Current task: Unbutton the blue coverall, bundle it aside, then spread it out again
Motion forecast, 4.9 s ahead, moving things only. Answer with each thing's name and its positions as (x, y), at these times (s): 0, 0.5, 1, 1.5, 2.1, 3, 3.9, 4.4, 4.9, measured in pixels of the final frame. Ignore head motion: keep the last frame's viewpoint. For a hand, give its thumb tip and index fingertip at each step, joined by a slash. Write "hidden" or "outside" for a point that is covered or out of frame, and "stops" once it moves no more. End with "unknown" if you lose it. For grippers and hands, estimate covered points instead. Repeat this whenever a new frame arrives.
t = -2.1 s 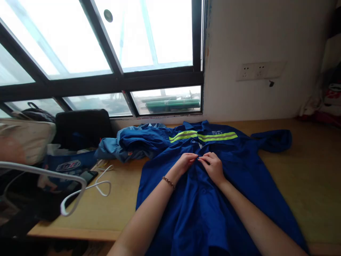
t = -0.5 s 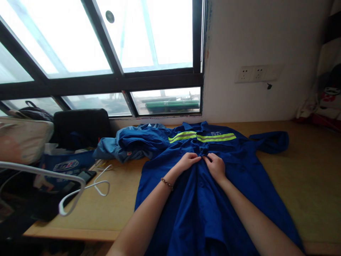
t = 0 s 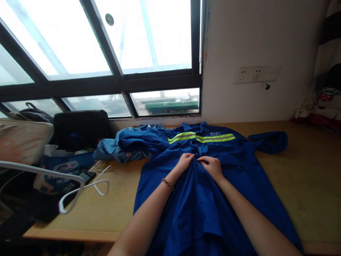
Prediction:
left hand: (195, 153)/(192, 161) (187, 152)/(185, 154) (196, 154)/(197, 154) (199, 160)/(198, 163) (201, 158)/(200, 159) (205, 164)/(205, 164) (199, 160)/(200, 162) (203, 167)/(202, 172) (202, 163)/(201, 161)
right hand: (201, 160)/(197, 159) (221, 150)/(222, 147) (200, 168)/(199, 168) (200, 166)/(200, 164) (202, 164)/(200, 163) (204, 165)/(200, 163) (215, 154)/(216, 153) (211, 155)/(214, 153) (205, 161)/(203, 161)

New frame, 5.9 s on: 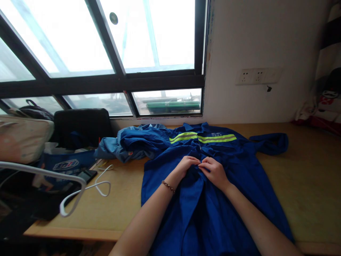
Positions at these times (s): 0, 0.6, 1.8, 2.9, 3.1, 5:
dark blue coverall with reflective stripes: (204, 180) (204, 180) (204, 181) (203, 184) (203, 183) (114, 101)
left hand: (200, 164)/(201, 163) (201, 163)/(201, 161) (205, 165)/(206, 168) (196, 168)/(193, 160) (200, 165)/(200, 165) (139, 101)/(138, 98)
right hand: (201, 167)/(199, 167) (201, 167)/(200, 159) (204, 167)/(202, 168) (202, 174)/(205, 163) (203, 173)/(205, 156) (248, 154)/(244, 153)

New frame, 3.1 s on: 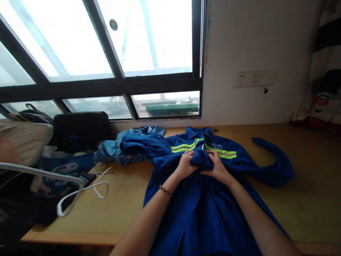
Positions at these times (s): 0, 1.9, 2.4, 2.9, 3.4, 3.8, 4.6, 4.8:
dark blue coverall with reflective stripes: (201, 185) (113, 105) (132, 144) (131, 147) stops
left hand: (199, 167)/(198, 167) (138, 104)/(136, 101) (139, 147)/(131, 141) (157, 168)/(156, 172) (195, 172)/(189, 182) (197, 174)/(190, 183) stops
right hand: (201, 175)/(203, 158) (246, 155)/(241, 155) (223, 166)/(221, 168) (223, 166)/(221, 169) (224, 164)/(230, 174) (223, 166)/(230, 176) stops

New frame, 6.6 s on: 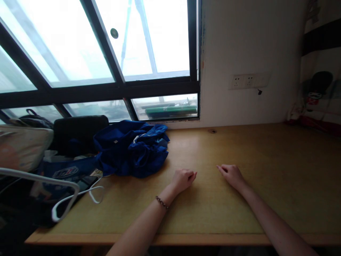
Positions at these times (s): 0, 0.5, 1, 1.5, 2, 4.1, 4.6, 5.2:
dark blue coverall with reflective stripes: (133, 148) (133, 148) (133, 148) (133, 148) (133, 148) hidden (236, 192) (230, 204)
left hand: (195, 173)/(190, 181) (195, 173)/(190, 181) (195, 173)/(190, 181) (195, 173)/(190, 181) (195, 173)/(190, 181) (195, 181)/(191, 163) (161, 164)/(164, 161) (186, 173)/(184, 167)

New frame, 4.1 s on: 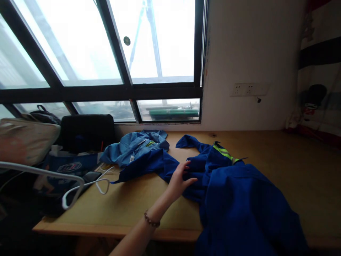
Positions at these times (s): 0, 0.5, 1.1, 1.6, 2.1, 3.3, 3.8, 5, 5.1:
dark blue coverall with reflective stripes: hidden (232, 192) (228, 205) (222, 201) (222, 198) (219, 199) (214, 194) (207, 191) (207, 191)
left hand: (195, 179)/(191, 162) (163, 163)/(166, 160) (187, 173)/(184, 167) (187, 164)/(184, 154) (189, 163)/(184, 156) (206, 160)/(199, 152) (198, 155)/(192, 149) (190, 153)/(190, 152) (191, 155)/(191, 153)

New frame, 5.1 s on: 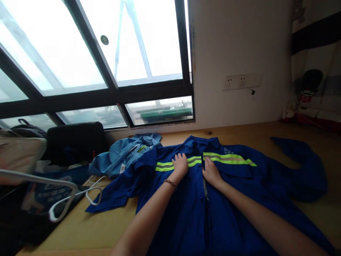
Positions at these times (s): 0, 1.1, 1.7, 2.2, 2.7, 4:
dark blue coverall with reflective stripes: (205, 196) (204, 187) (204, 190) stops
left hand: (186, 159)/(185, 155) (199, 159)/(201, 156) (199, 153)/(198, 154) (201, 156)/(198, 156) (200, 154)/(199, 155) (197, 157)/(194, 150)
right hand: (203, 166)/(202, 158) (204, 158)/(206, 155) (205, 149)/(208, 147) (202, 154)/(201, 150) (202, 156)/(200, 154) (199, 157)/(196, 152)

